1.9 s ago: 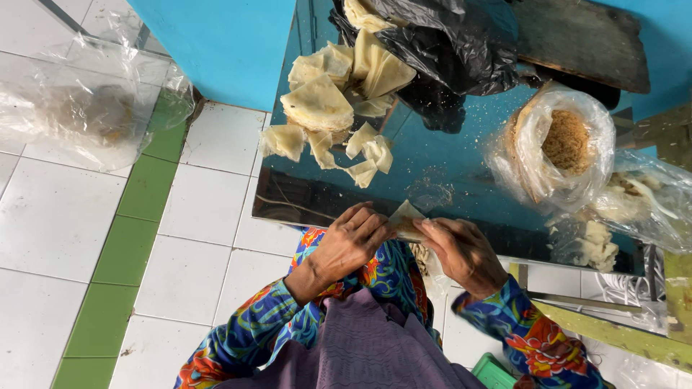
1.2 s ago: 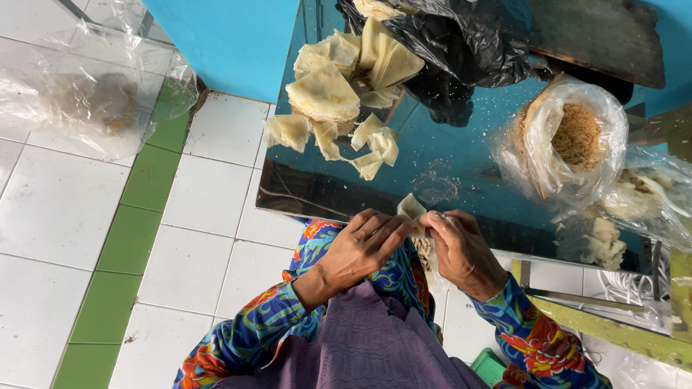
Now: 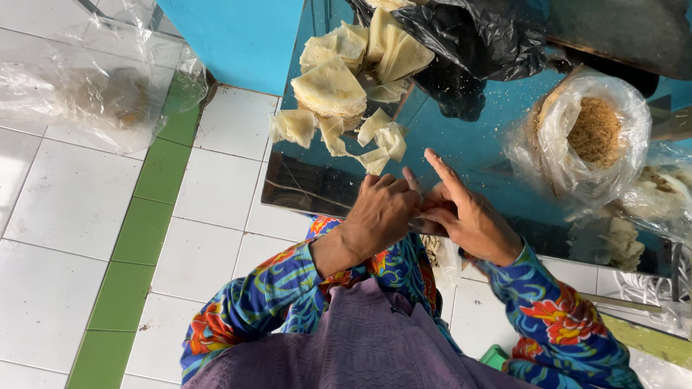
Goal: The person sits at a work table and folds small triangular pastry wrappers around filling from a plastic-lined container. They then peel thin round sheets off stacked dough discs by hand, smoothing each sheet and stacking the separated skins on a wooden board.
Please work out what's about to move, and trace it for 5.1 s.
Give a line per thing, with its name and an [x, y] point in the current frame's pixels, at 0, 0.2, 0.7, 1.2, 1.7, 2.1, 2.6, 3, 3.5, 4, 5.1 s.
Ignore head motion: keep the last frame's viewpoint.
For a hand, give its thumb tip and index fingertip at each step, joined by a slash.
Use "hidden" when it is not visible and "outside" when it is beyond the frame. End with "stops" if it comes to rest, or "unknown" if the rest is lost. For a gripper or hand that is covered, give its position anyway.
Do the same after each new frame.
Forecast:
small pastry roll: [419, 209] [420, 207] [417, 197] [418, 195] [418, 186] hidden hidden hidden hidden hidden hidden
black plastic bag: [471, 38] [471, 38] [471, 38] [471, 38] [471, 38] [471, 38] [471, 38] outside outside outside outside
stack of round dough discs: [389, 3] [389, 3] [389, 3] [389, 3] [389, 3] [389, 3] [389, 3] [389, 3] outside outside outside
left hand: [410, 214]/[413, 207] [406, 209]/[410, 197] [402, 222]/[407, 201] [398, 221]/[402, 201] [408, 199]/[402, 154] [380, 196]/[391, 162] [400, 136]/[409, 105] [413, 69]/[420, 37] [420, 83]/[419, 64] [426, 79]/[428, 49] [426, 82]/[425, 52]
right hand: [425, 213]/[431, 153] [425, 211]/[432, 159] [436, 207]/[434, 168] [442, 209]/[431, 181] [436, 202]/[432, 148] [443, 274]/[454, 252] [452, 238]/[453, 226] outside outside outside outside

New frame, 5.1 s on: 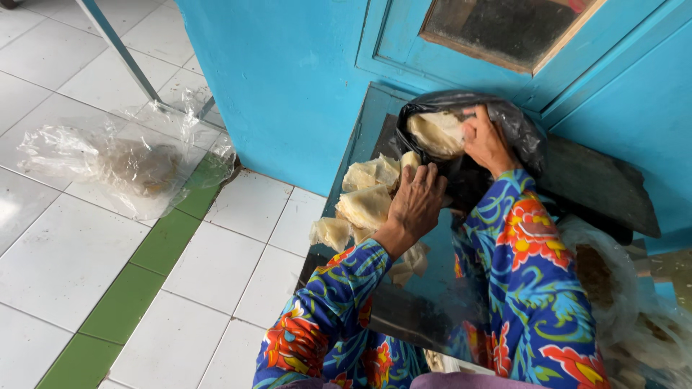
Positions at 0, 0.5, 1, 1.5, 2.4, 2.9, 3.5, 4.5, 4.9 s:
black plastic bag: [476, 135] [479, 132] [482, 127] [502, 95] [444, 168] stops
stack of round dough discs: [437, 132] [433, 117] [530, 84] [678, 82] [459, 180] [458, 388] outside [413, 355] [440, 372]
wooden cutting board: [598, 186] [598, 186] [598, 186] [598, 186] [586, 180] [597, 170] [634, 247] [465, 311] [465, 311]
left hand: [437, 201]/[437, 178] [441, 202]/[434, 175] [441, 194]/[436, 156] [478, 99]/[459, 102] [433, 164]/[430, 159] [421, 365]/[436, 356] [369, 373]/[408, 372] [338, 330]/[399, 321] [367, 355]/[404, 346]
right hand: [449, 111]/[454, 89] [435, 124]/[437, 95] [531, 61]/[561, 13] outside [554, 172]/[575, 125] [593, 195]/[595, 145] [651, 344]/[670, 304] [450, 373]/[480, 331] [460, 352]/[464, 275]

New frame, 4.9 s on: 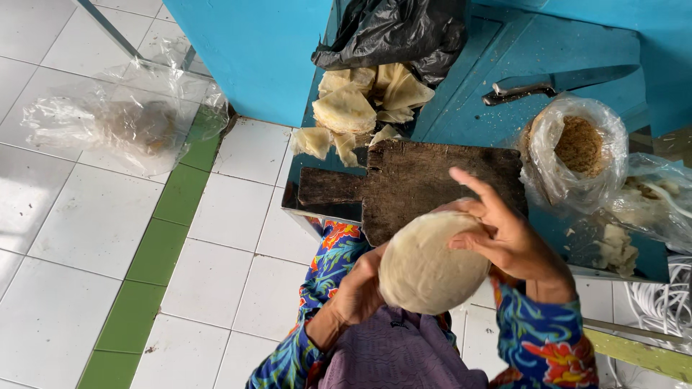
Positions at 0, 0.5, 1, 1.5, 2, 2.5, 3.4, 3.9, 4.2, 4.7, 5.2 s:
stack of round dough discs: [435, 263] [416, 230] [423, 246] [428, 249] [418, 239] [416, 249] [423, 241] [402, 249] [410, 248] [409, 265] [354, 257]
thin round dough sheet: hidden hidden hidden hidden hidden hidden hidden [414, 255] [428, 251] [440, 258] [501, 228]
left hand: [366, 256]/[403, 248] [386, 243]/[394, 235] [400, 264]/[406, 262] [404, 277]/[405, 270] [405, 278]/[401, 268] [390, 267]/[392, 263] [403, 278]/[404, 273] [392, 271]/[389, 249] [410, 283]/[402, 250] [398, 276]/[397, 256] [311, 265]/[319, 252]
right hand: [452, 243]/[453, 172] [413, 247]/[440, 192] [428, 273]/[459, 225] [431, 297]/[460, 253] [422, 292]/[454, 257] [427, 297]/[446, 261] [432, 282]/[461, 257] [439, 262]/[455, 227] [428, 261]/[434, 252] [449, 232]/[454, 231] [543, 196]/[543, 197]

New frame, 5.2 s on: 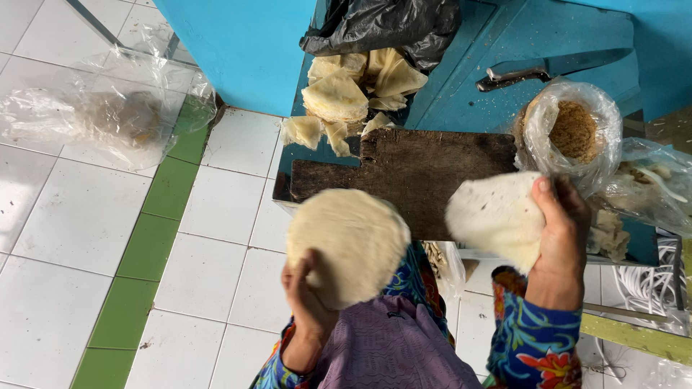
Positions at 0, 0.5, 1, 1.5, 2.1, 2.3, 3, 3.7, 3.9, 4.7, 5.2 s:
stack of round dough discs: [348, 247] [331, 233] [403, 214] [406, 214] [415, 218] [418, 219] [410, 245] [374, 263] [315, 253] [324, 236] [398, 214]
thin round dough sheet: [495, 216] [431, 194] [435, 191] [435, 191] [435, 191] [435, 191] [435, 191] [435, 191] [435, 191] hidden hidden
thin round dough sheet: hidden hidden hidden hidden hidden [417, 251] [440, 226] [505, 201] [543, 176] [440, 194] [445, 189]
left hand: [305, 257]/[313, 243] [290, 252]/[303, 230] [355, 235]/[380, 215] [381, 256]/[392, 218] [413, 265]/[403, 223] [409, 260]/[404, 223] [405, 257]/[401, 221] [329, 274]/[335, 254] [275, 283]/[279, 269] [284, 267]/[287, 242] [356, 235]/[363, 207]
right hand: [537, 183]/[536, 183] [458, 163]/[458, 157] [392, 274]/[401, 234] [416, 260]/[417, 250] [421, 252]/[418, 248] [439, 236]/[435, 233] [446, 222]/[451, 212] [571, 149]/[578, 145] [550, 129]/[547, 134] [469, 164]/[470, 158] [394, 277]/[399, 247]

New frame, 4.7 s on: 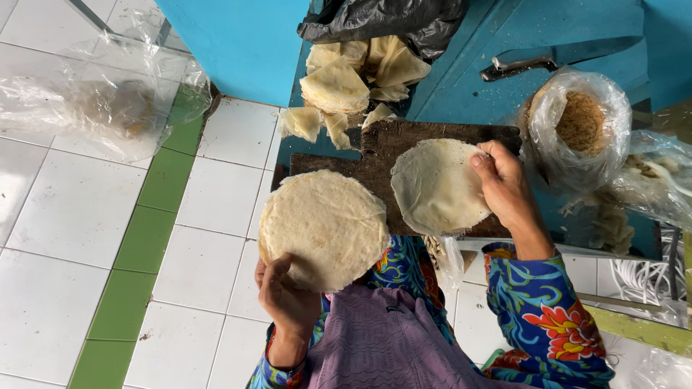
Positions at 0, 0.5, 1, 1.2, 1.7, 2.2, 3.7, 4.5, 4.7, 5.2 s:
stack of round dough discs: [323, 230] [399, 207] [414, 204] [415, 204] [415, 210] [413, 205] [410, 230] [297, 233] [295, 230] [322, 225]
thin round dough sheet: hidden hidden hidden hidden hidden [415, 238] [455, 222] [550, 176] [461, 180] [442, 189]
left hand: [284, 261]/[286, 237] [357, 230]/[363, 200] [390, 240]/[391, 202] [410, 249]/[393, 202] [401, 248]/[395, 209] [400, 241]/[396, 209] [380, 242]/[390, 220] [247, 261]/[256, 234] [243, 255]/[255, 229] [270, 246]/[281, 241]
right hand: [471, 156]/[471, 150] [395, 272]/[400, 242] [417, 250]/[418, 243] [429, 244]/[426, 240] [423, 246]/[422, 244] [427, 236]/[425, 232] [478, 202]/[475, 205] [556, 142]/[552, 134] [500, 149]/[498, 163] [470, 165]/[470, 165]

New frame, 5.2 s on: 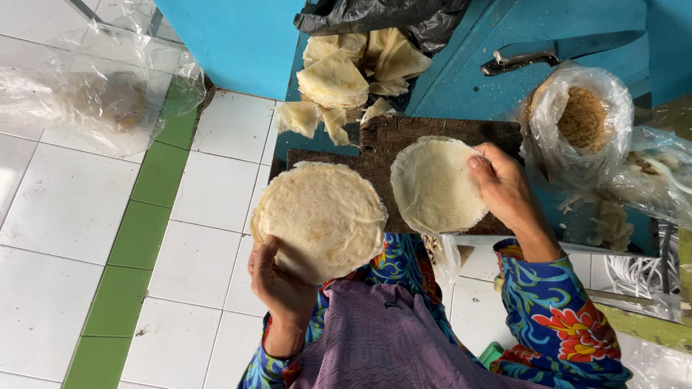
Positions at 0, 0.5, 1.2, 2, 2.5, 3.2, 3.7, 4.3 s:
stack of round dough discs: [319, 221] [403, 203] [405, 214] [392, 218] [342, 172] [335, 171] stops
thin round dough sheet: hidden hidden [432, 223] [478, 208] [527, 205] [422, 201] [422, 210] [427, 243]
left hand: [267, 243]/[278, 237] [358, 227]/[373, 228] [381, 234]/[393, 207] [369, 224]/[373, 213] [313, 172]/[295, 130] [375, 203]/[426, 199] [394, 216]/[423, 204] [414, 232]/[427, 239]
right hand: [469, 161]/[468, 161] [394, 265]/[405, 226] [448, 228]/[447, 219] [511, 184]/[508, 200] [572, 187]/[567, 176] [417, 235]/[413, 222] [429, 232]/[432, 223] [448, 227]/[442, 193]

